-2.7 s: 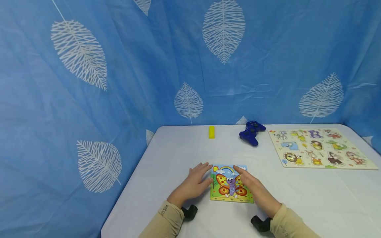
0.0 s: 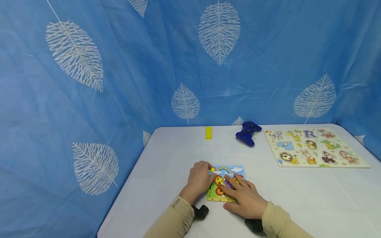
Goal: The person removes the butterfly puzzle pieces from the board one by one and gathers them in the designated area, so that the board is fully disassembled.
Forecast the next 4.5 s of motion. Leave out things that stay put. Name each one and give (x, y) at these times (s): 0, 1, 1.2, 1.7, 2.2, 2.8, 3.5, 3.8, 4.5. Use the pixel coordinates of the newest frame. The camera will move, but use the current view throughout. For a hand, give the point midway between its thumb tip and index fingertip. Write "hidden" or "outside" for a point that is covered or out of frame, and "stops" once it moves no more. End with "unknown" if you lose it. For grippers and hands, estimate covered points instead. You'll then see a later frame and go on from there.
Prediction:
puzzle piece with yellow sun: (214, 171) (215, 171) (214, 171) (214, 170) (217, 170) (203, 165) (175, 169) stops
left hand: (215, 173) (215, 172) (215, 172) (214, 168) (215, 166) (200, 161) (173, 163) (172, 165) (173, 167)

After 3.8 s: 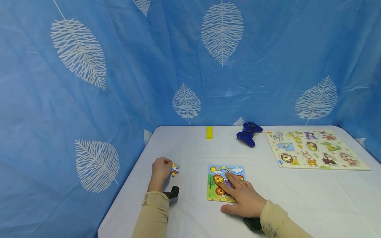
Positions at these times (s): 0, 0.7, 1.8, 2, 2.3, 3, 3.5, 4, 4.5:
left hand: (173, 164) (174, 166) (173, 167) (173, 167) (181, 162) (220, 178) (219, 176) stops

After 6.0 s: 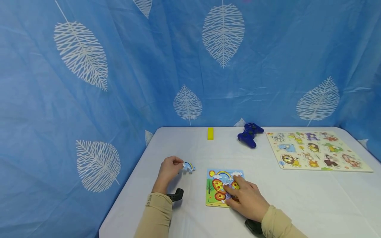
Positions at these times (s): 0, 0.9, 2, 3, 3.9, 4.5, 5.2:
left hand: (184, 165) (183, 169) (189, 167) (226, 179) (235, 176) stops
right hand: (226, 195) (227, 195) (230, 192) (239, 199) stops

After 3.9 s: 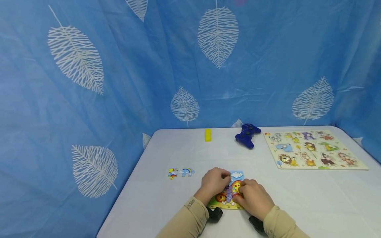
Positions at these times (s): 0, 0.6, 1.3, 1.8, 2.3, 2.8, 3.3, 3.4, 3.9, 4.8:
puzzle piece with white cloud: (237, 177) (237, 177) (237, 176) (237, 176) (238, 176) (238, 176) (237, 176) (237, 176) (237, 176) (219, 169)
left hand: (232, 177) (231, 176) (232, 178) (233, 179) (235, 180) (235, 181) (233, 181) (233, 181) (233, 180) (217, 171)

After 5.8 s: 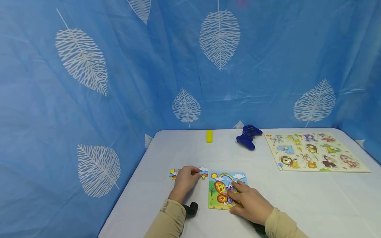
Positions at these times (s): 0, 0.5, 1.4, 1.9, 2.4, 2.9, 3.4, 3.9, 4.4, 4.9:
left hand: (202, 175) (201, 174) (216, 187) (217, 189) (217, 190) (218, 189) (217, 187) stops

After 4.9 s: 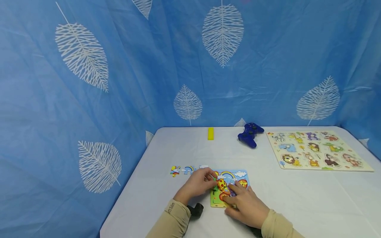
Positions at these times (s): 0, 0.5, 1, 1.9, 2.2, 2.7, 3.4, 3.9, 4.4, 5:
green puzzle piece with yellow spotted wing: (219, 184) (218, 181) (200, 173) (174, 185) stops
left hand: (219, 182) (217, 178) (197, 171) (173, 180) (173, 182) (171, 183) (177, 175) (210, 178) (228, 186) (227, 186)
right hand: (224, 207) (224, 208) (224, 208) (225, 210) (225, 210) (225, 208) (240, 197) (241, 202) stops

